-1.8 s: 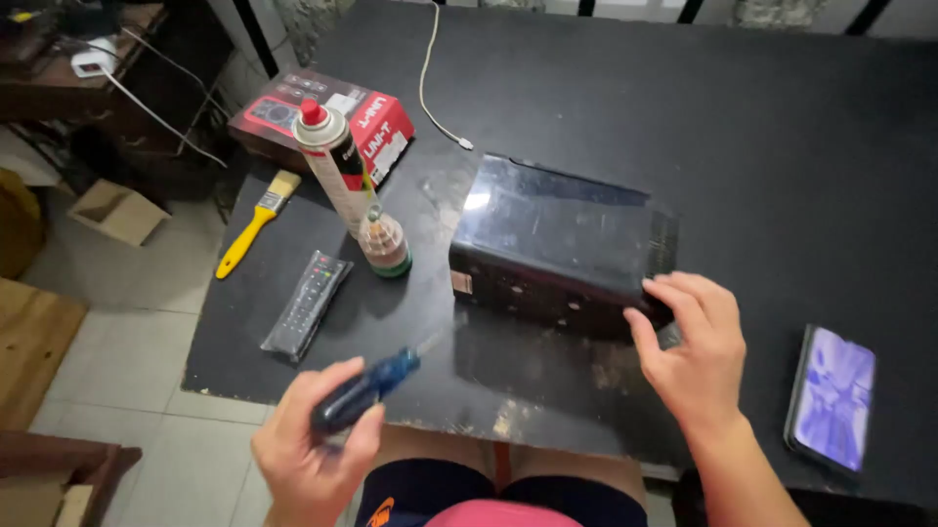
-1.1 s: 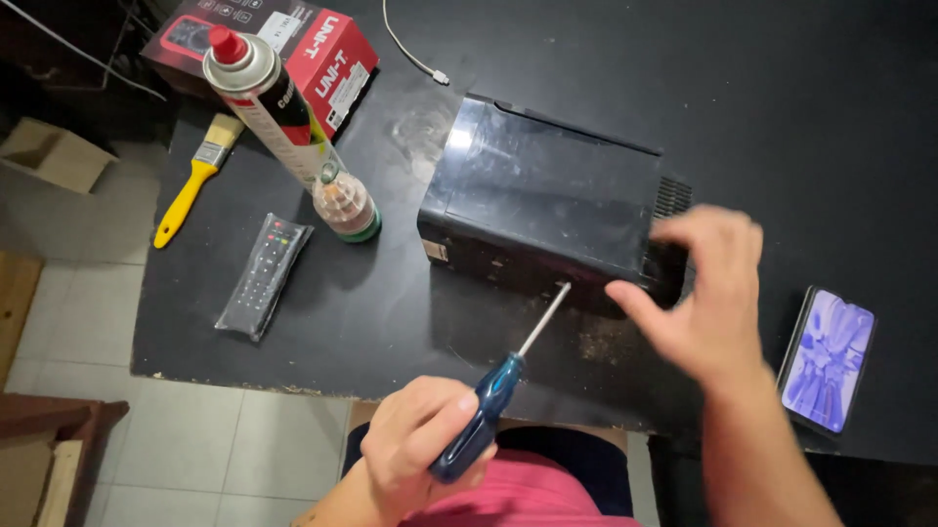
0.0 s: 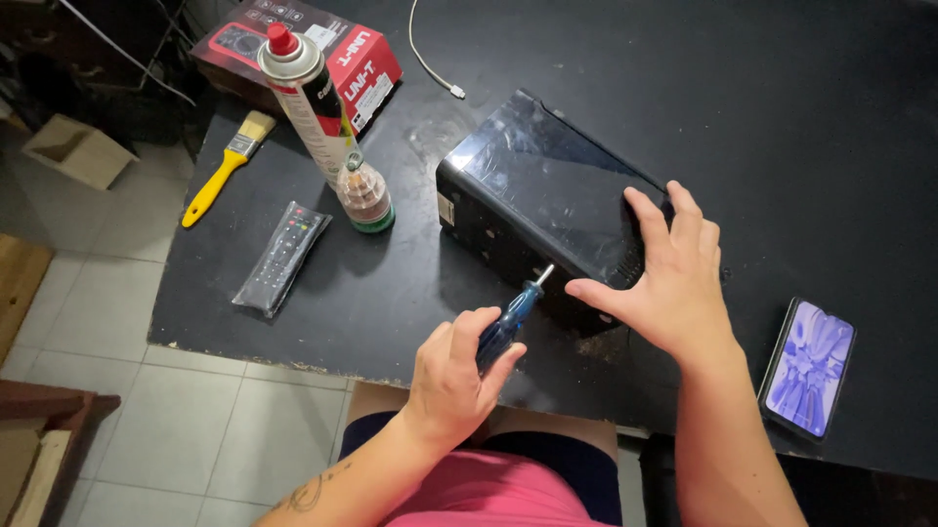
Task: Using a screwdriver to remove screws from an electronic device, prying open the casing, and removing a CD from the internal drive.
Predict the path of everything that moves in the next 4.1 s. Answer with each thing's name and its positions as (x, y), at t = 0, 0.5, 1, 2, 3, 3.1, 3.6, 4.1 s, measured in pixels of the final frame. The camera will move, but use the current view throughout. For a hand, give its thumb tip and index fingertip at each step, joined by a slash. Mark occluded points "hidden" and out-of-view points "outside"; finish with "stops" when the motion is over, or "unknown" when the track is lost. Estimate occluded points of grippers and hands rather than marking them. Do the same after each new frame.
left hand: (517, 348)/(495, 314) (509, 343)/(489, 319) (516, 346)/(495, 317) (502, 317)/(499, 321) (500, 350)/(488, 311) (506, 350)/(485, 308) (503, 330)/(494, 300) (526, 333)/(488, 327)
right hand: (572, 290)/(630, 195) (571, 292)/(626, 194) (569, 293)/(623, 196) (556, 299)/(565, 228) (561, 217)/(572, 157) stops

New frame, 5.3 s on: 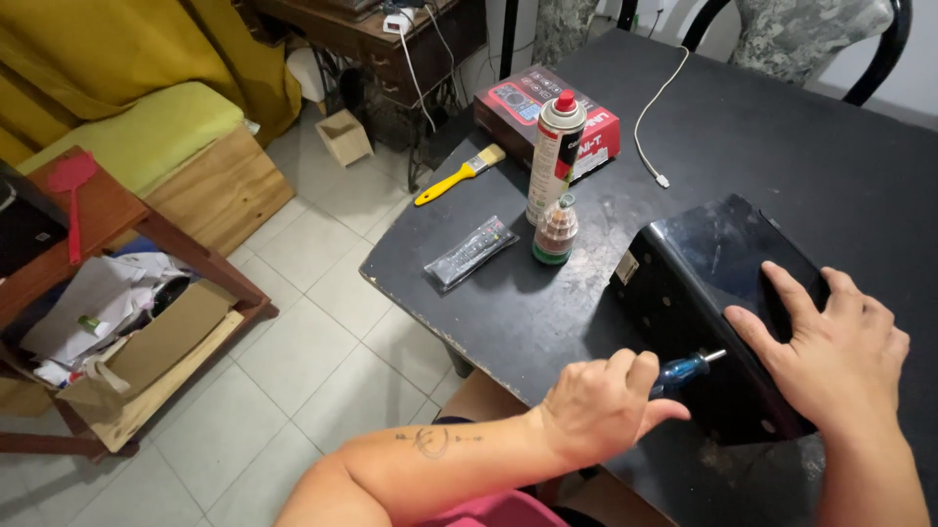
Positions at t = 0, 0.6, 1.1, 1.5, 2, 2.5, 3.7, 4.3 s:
left hand: (687, 418)/(640, 372) (686, 367)/(657, 396) (658, 407)/(652, 364) (661, 351)/(658, 404) (668, 354)/(671, 397) (669, 350)/(674, 397) (673, 339)/(674, 369) (701, 378)/(654, 359)
right hand: (734, 314)/(771, 269) (706, 358)/(700, 297) (695, 378)/(679, 352) (692, 383)/(678, 353) (696, 382)/(685, 355) stops

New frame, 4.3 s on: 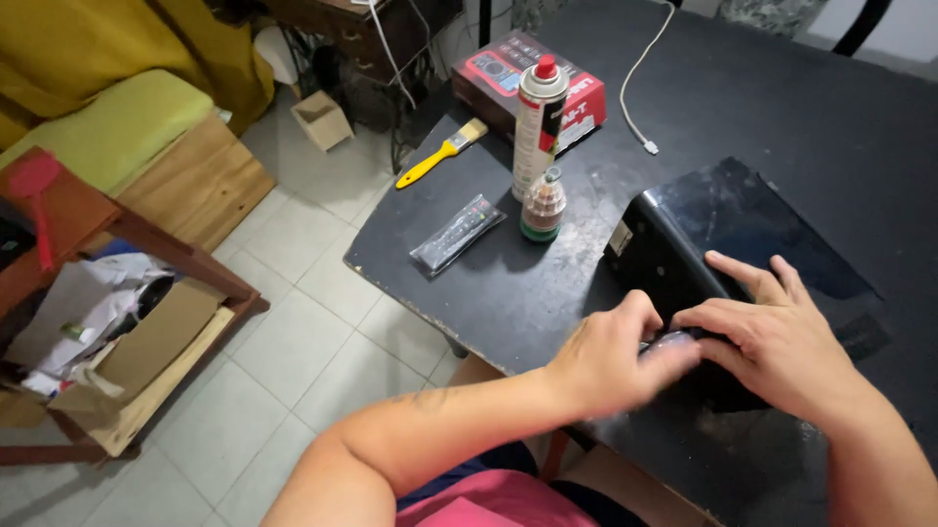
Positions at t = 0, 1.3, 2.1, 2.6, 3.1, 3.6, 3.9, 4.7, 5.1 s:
left hand: (695, 353)/(647, 335) (663, 319)/(673, 339) (672, 360)/(659, 336) (667, 356)/(655, 349) (665, 373)/(660, 351) (683, 374)/(650, 319) (657, 379)/(633, 330) (644, 376)/(626, 342) (640, 371)/(639, 336)
right hand: (693, 350)/(680, 323) (693, 352)/(683, 325) (689, 348)/(680, 319) (693, 328)/(687, 326) (691, 331)/(681, 324) (691, 327)/(682, 322) (681, 351)/(677, 316) (678, 338)/(676, 323) (683, 330)/(678, 328)

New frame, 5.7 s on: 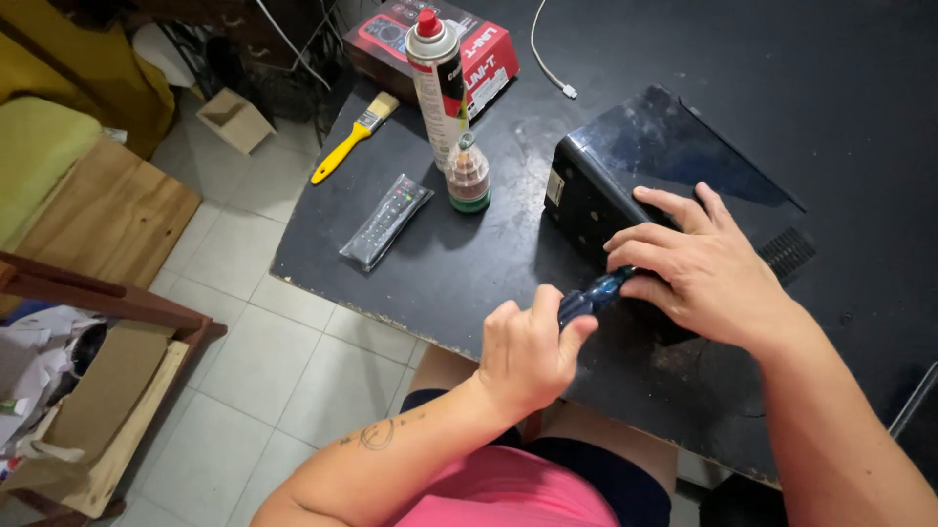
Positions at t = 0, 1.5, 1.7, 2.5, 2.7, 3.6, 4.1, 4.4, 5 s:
blue-handled screwdriver: (599, 291) (602, 291) (604, 289) (515, 300) (470, 267) (490, 263) stops
black CD player unit: (668, 209) (669, 209) (668, 209) (673, 208) (669, 207) (669, 217) (639, 231) (641, 225) (650, 227)
left hand: (591, 323)/(551, 319) (612, 318)/(574, 276) (606, 315)/(585, 290) (503, 309)/(503, 300) (466, 281)/(458, 266) (567, 208)/(621, 249) (538, 238)/(612, 254) (552, 250)/(613, 260) (574, 256)/(629, 261)
right hand: (618, 291)/(614, 268) (622, 292)/(614, 266) (622, 283)/(608, 262) (691, 225)/(657, 203) (698, 223)/(673, 202) (761, 253)/(791, 208) (633, 287)/(653, 253) (621, 278)/(637, 250) (643, 270)/(656, 237)

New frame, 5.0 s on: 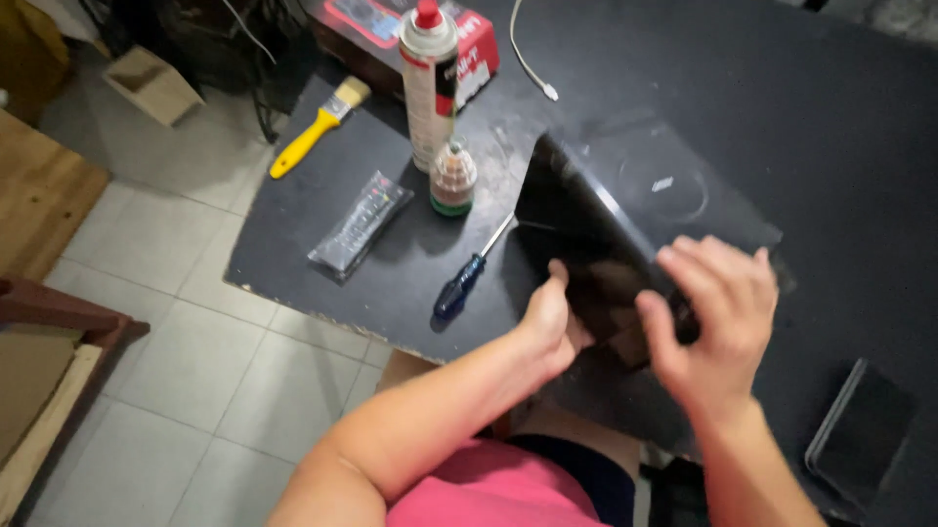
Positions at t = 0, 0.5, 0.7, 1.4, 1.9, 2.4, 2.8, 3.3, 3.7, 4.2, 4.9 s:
blue-handled screwdriver: (469, 272) (469, 272) (469, 272) (469, 272) (469, 272) (469, 272) (476, 272) (485, 271) (492, 270) (590, 255) (619, 232)
black CD player unit: (642, 242) (694, 198) (709, 201) (726, 198) (712, 209) (695, 210) (687, 212) (695, 243) (699, 250) (702, 249) (719, 254)
left hand: (557, 263)/(610, 269) (612, 212)/(643, 247) (637, 203)/(655, 255) (677, 190)/(659, 243) (624, 319)/(633, 329) (607, 282)/(605, 288) (517, 180)/(528, 184) (510, 216)/(499, 214) (490, 287)/(486, 269) (581, 275)/(582, 242) (632, 247)/(608, 233)
right hand: (647, 291)/(664, 259) (791, 227)/(805, 194) (802, 235)/(826, 201) (816, 226)/(830, 201) (821, 227)/(827, 206) (688, 185)/(733, 131) (620, 148)/(634, 129) (646, 159)/(637, 144) (675, 176)/(668, 139) (672, 173)/(668, 137) (660, 179)/(648, 145)

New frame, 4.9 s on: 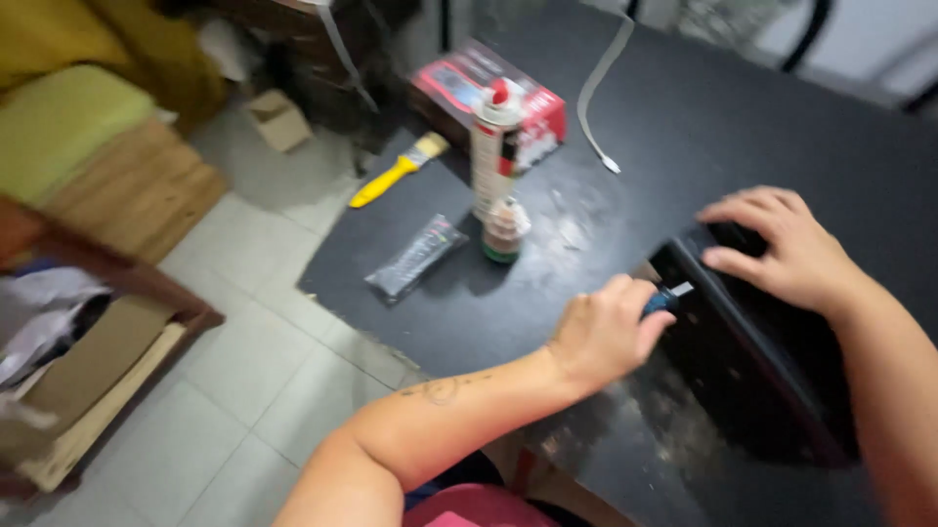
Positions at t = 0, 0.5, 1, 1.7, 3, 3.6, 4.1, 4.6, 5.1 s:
left hand: (669, 319)/(647, 302) (663, 310)/(643, 291) (671, 304)/(646, 284) (655, 330)/(636, 299) (645, 275)/(642, 306) (664, 296)/(633, 287) (671, 304)/(639, 279) (666, 314)/(649, 289) (650, 288)/(640, 284)
right hand: (708, 259)/(700, 225) (679, 254)/(679, 230) (676, 294)/(659, 239) (677, 312)/(653, 282) (662, 309)/(649, 288) (667, 296)/(657, 282) stops

